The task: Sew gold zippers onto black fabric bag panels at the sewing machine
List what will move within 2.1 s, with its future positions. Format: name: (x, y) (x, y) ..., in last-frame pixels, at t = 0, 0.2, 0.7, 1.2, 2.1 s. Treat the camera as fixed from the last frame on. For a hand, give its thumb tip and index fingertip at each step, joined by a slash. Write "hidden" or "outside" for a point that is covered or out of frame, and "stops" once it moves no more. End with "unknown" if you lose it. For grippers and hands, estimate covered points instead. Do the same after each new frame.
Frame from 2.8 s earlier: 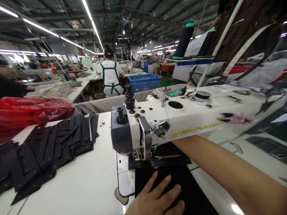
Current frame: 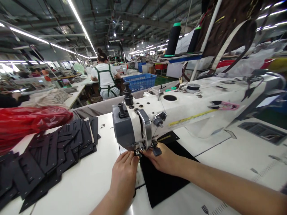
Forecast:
black fabric panel with framed gold zipper: (165, 167) (163, 166) (164, 167) (186, 183) outside
left hand: (135, 160)/(139, 159) (135, 159)/(139, 159) (136, 162)/(139, 161) (146, 186)/(146, 173) outside
right hand: (148, 153)/(139, 155) (147, 152)/(139, 155) (147, 156)/(140, 155) (167, 180)/(162, 158) outside

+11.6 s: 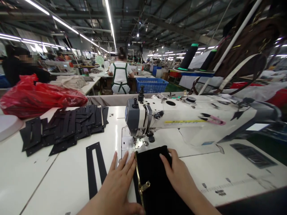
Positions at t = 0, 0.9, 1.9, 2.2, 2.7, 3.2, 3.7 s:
black fabric panel with gold zipper: (157, 184) (161, 193) (159, 192) (161, 191) (161, 181) (161, 178) (160, 174)
black slotted trim strip: (97, 171) (97, 171) (112, 193) (135, 185) (143, 181) (141, 178) (136, 171)
left hand: outside/(141, 159) (145, 213)/(139, 159) (99, 197)/(114, 179) (124, 176)/(134, 163) (135, 171)/(139, 164) (134, 172)/(141, 162) (133, 172)/(141, 161)
right hand: (165, 153)/(166, 152) (146, 189)/(147, 191) (145, 171)/(138, 158) (146, 170)/(138, 158) (145, 171)/(137, 154) (144, 158)/(140, 148) (140, 161)/(135, 148)

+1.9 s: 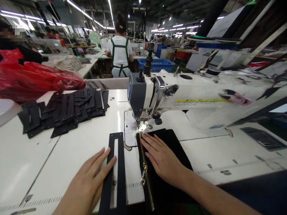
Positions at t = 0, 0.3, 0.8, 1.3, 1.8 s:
black fabric panel with gold zipper: (162, 171) (165, 170) (165, 162) (165, 159) (165, 156)
black slotted trim strip: (115, 172) (138, 166) (146, 161) (144, 159) (138, 152)
left hand: (102, 175)/(117, 159) (127, 158)/(137, 145) (138, 152)/(142, 146) (137, 153)/(144, 144) (136, 153)/(144, 143)
right hand: (149, 152)/(140, 140) (149, 152)/(141, 140) (148, 152)/(140, 136) (148, 140)/(143, 131) (143, 143)/(138, 131)

